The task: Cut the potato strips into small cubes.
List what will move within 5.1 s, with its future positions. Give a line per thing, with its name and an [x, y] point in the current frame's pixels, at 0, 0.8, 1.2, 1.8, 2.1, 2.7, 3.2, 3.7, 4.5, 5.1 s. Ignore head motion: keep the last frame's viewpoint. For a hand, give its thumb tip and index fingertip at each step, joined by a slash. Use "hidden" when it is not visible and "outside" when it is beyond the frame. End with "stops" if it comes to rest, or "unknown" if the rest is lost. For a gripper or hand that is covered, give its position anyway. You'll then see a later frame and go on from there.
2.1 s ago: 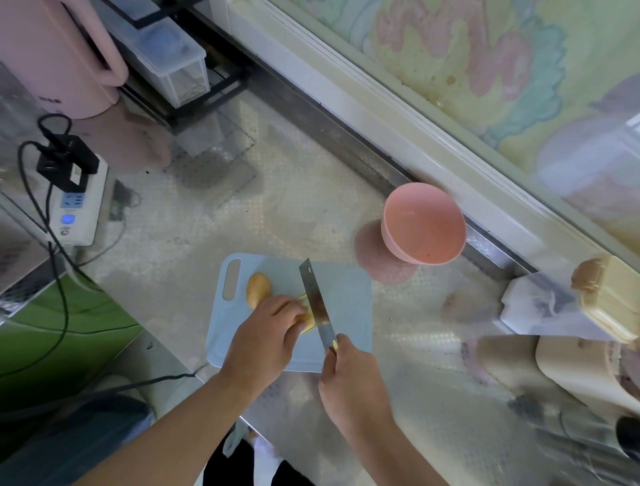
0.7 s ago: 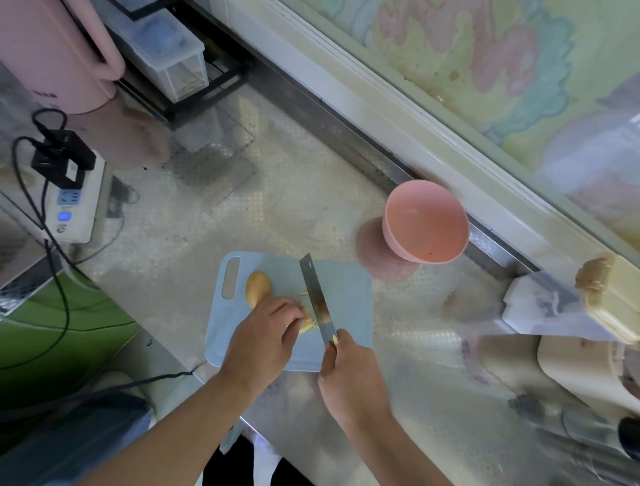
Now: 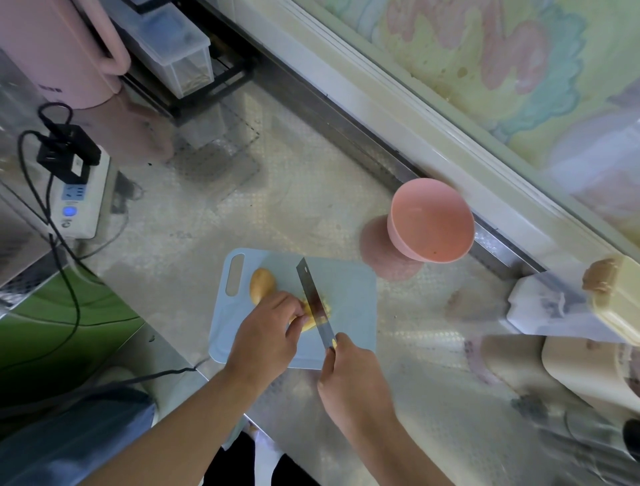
kitchen knife with black handle: [316, 303] [315, 300] [316, 300] [311, 299] [304, 292] [314, 296] [308, 297] [302, 291] [309, 293] [305, 297]
right hand: [336, 348]/[337, 365] [331, 353]/[330, 359] [334, 345]/[336, 364] [333, 348]/[333, 360] [327, 347]/[324, 349] [333, 341]/[337, 361] [328, 345]/[327, 358] [322, 344]/[320, 345] [329, 338]/[332, 356] [324, 342]/[328, 358]

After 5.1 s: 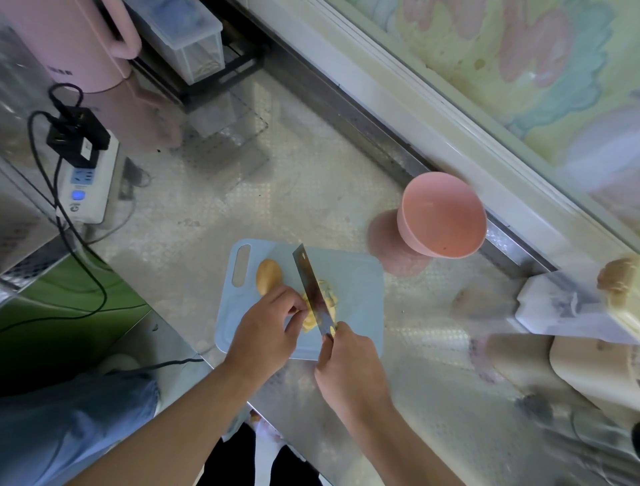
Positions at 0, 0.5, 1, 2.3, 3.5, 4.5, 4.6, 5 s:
right hand: [332, 334]/[335, 350] [326, 338]/[325, 340] [330, 329]/[328, 341] [327, 339]/[331, 351] [329, 334]/[332, 352] [323, 336]/[326, 344] [324, 341]/[326, 344] [318, 343]/[319, 341]

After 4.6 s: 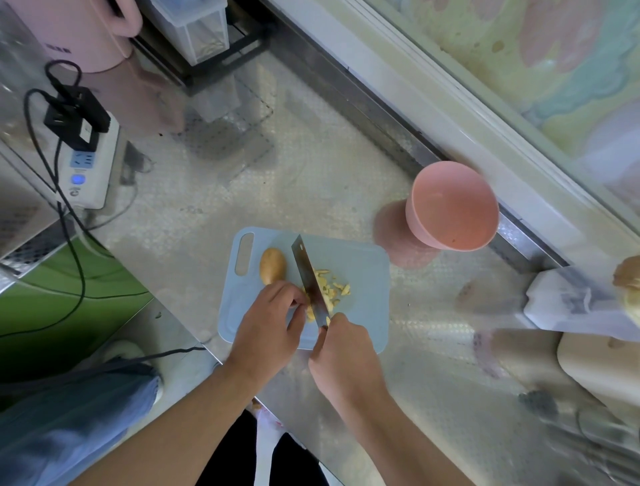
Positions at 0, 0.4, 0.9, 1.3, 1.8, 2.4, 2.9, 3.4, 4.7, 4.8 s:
kitchen knife with black handle: [311, 281] [307, 279] [316, 277] [316, 283] [313, 286] [308, 284] [306, 283] [305, 283] [367, 276] [365, 276]
bunch of cut potato pieces: [326, 295] [327, 295] [329, 295] [327, 298] [327, 296] [326, 294] [324, 293] [326, 294] [364, 298] [364, 298]
left hand: [302, 306]/[302, 307] [304, 306]/[303, 307] [304, 308]/[302, 307] [301, 310]/[298, 306] [301, 306]/[299, 308] [299, 308]/[298, 310] [300, 306]/[298, 310] [300, 306]/[298, 309] [326, 311]/[326, 305] [328, 318]/[329, 313]
right hand: [329, 333]/[331, 336] [322, 335]/[324, 332] [329, 324]/[329, 331] [330, 329]/[330, 338] [325, 331]/[326, 336] [321, 332]/[322, 335] [318, 339]/[318, 332] [312, 338]/[313, 330] [367, 327]/[368, 337] [365, 326]/[366, 338]

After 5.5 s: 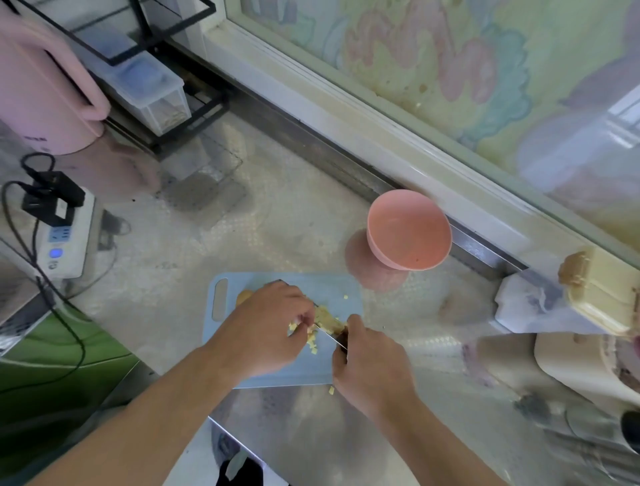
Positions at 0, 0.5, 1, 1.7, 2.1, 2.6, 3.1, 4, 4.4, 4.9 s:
kitchen knife with black handle: [328, 327] [327, 339] [318, 336] [321, 343] [331, 343] [327, 335] [332, 338] [315, 327] [320, 326] [352, 308]
left hand: [303, 324]/[307, 330] [305, 322]/[312, 332] [301, 305]/[323, 313] [322, 319]/[327, 320] [335, 327]/[336, 323] [344, 322]/[341, 323] [317, 324]/[334, 339] [295, 306]/[304, 302] [259, 278]/[279, 279] [340, 396]/[320, 394]
right hand: [342, 345]/[351, 343] [343, 355]/[350, 348] [344, 361]/[352, 352] [344, 362]/[350, 349] [346, 359]/[352, 347] [343, 350]/[346, 339] [347, 351]/[352, 343] [359, 355]/[364, 345] [374, 359]/[376, 350] [385, 351]/[395, 350]

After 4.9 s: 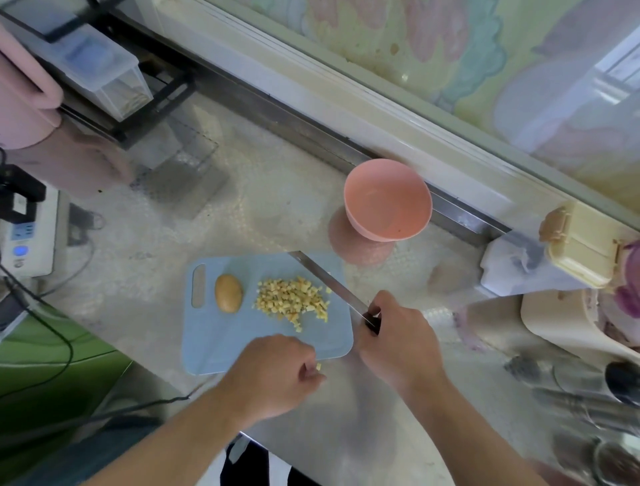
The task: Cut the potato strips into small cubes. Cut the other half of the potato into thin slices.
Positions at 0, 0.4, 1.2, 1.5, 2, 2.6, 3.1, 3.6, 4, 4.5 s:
kitchen knife with black handle: [330, 283] [326, 287] [338, 283] [331, 273] [254, 300] [301, 290] [317, 277] [318, 269] [309, 285] [296, 297]
potato half: [228, 293] [228, 293] [228, 293] [232, 296] [207, 295] [235, 298] stops
bunch of cut potato pieces: [291, 300] [291, 300] [291, 300] [291, 300] [291, 300] [266, 299] [283, 281] [283, 281] [283, 281] [303, 285]
left hand: [324, 370]/[304, 370] [323, 355]/[308, 354] [266, 309]/[267, 314] [246, 303]/[240, 292] [221, 301]/[201, 280] [251, 293]/[231, 274] [297, 288]/[300, 284] [301, 292]/[299, 304] [240, 286]/[248, 277] [243, 307]/[234, 285]
right hand: [365, 322]/[376, 321] [366, 327]/[373, 324] [364, 324]/[367, 329] [354, 324]/[356, 332] [276, 345]/[284, 356] [321, 337]/[329, 343] [341, 324]/[355, 333] [337, 316]/[347, 325] [329, 326]/[341, 342] [321, 335]/[332, 349]

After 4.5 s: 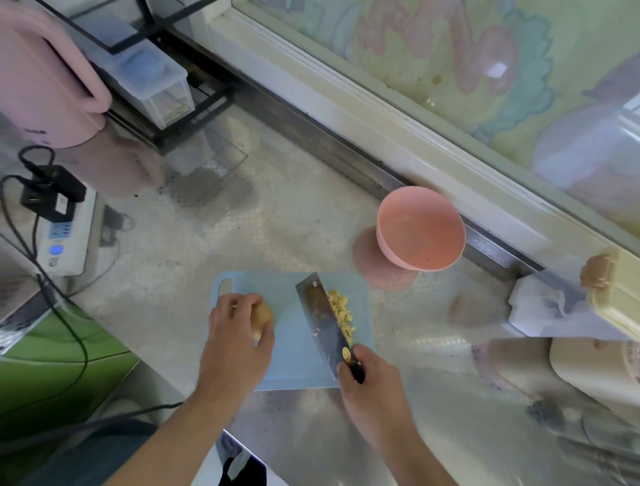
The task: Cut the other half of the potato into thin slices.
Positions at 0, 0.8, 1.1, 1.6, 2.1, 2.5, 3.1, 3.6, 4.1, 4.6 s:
kitchen knife with black handle: [324, 322] [357, 308] [307, 340] [300, 317] [286, 312] [288, 312] [283, 314] [286, 310] [277, 311] [276, 314]
left hand: [269, 326]/[261, 303] [295, 306]/[303, 306] [248, 316]/[247, 306] [263, 320]/[255, 318] [273, 323]/[256, 312] [275, 317]/[265, 325] [268, 322]/[263, 311] [265, 326]/[263, 311] [267, 322]/[262, 313] [267, 320]/[264, 313]
right hand: [347, 364]/[360, 380] [376, 355]/[392, 373] [341, 381]/[357, 393] [322, 366]/[329, 381] [302, 365]/[307, 376] [309, 359]/[314, 374] [298, 359]/[303, 378] [299, 356]/[303, 376] [287, 360]/[290, 378] [285, 369]/[286, 378]

